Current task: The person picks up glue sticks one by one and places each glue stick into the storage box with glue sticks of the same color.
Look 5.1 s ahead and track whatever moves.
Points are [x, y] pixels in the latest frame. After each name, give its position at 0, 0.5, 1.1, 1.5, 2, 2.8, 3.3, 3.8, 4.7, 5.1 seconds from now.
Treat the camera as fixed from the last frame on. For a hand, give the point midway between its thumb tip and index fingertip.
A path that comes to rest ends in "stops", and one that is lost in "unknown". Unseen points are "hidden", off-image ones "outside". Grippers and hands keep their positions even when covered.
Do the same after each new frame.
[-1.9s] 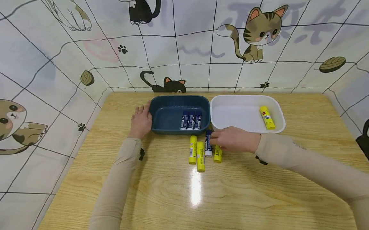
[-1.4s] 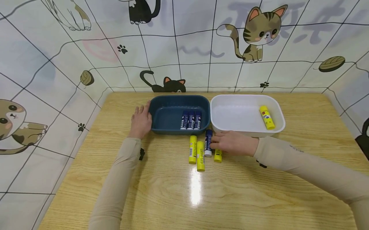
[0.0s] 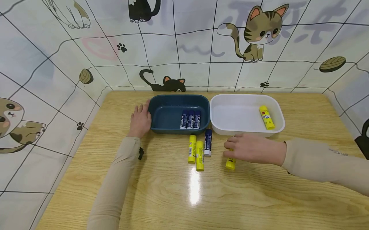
yellow glue stick: [231, 163] [240, 149] [249, 127] [246, 122] [252, 123] [257, 117] stops
right hand: [235, 154] [246, 140] [254, 121] [252, 119] [254, 121] [246, 116] [240, 128] [228, 136] [207, 141] [210, 142]

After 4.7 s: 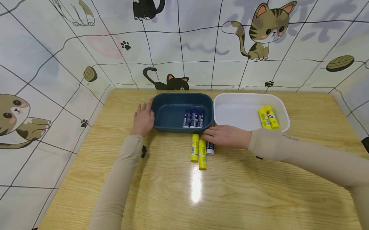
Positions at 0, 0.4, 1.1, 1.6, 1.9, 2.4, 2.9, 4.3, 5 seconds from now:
dark blue glue stick: [210, 147] [211, 148] [213, 154] [209, 148] [204, 139] [197, 124] [189, 117] [180, 124] hidden
right hand: [210, 140] [213, 141] [215, 145] [211, 139] [209, 131] [202, 118] [193, 112] [181, 118] [181, 128]

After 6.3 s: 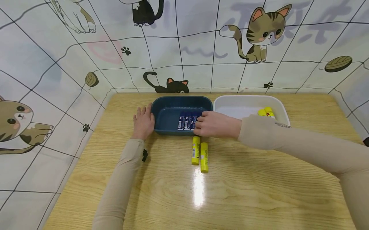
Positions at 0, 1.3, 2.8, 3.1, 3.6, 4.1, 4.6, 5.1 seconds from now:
yellow glue stick: [204, 157] [204, 162] [211, 164] [212, 163] [220, 160] [235, 148] [243, 135] [247, 124]
right hand: [204, 131] [208, 154] [210, 158] [213, 156] [223, 153] [239, 141] [249, 130] [254, 119]

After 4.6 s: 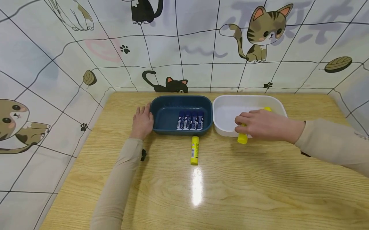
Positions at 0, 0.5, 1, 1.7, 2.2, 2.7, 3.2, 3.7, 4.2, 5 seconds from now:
yellow glue stick: [243, 135] [246, 124] [248, 125] [258, 127] [255, 125] stops
yellow glue stick: [195, 150] [195, 150] [195, 150] [195, 150] [195, 150] [195, 150] [195, 150] [195, 150] [192, 156] [195, 159]
right hand: [248, 130] [254, 119] [253, 123] [258, 125] [249, 117] [231, 129] [211, 145] [201, 153] [193, 149] [199, 151]

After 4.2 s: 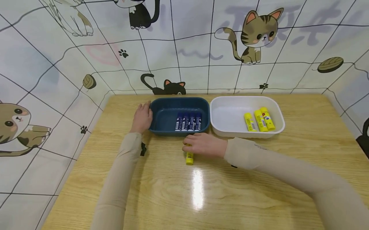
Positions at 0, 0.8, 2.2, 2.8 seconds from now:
yellow glue stick: [190, 157] [193, 159] [241, 128] [239, 121]
right hand: [191, 149] [196, 151] [250, 121] [244, 115]

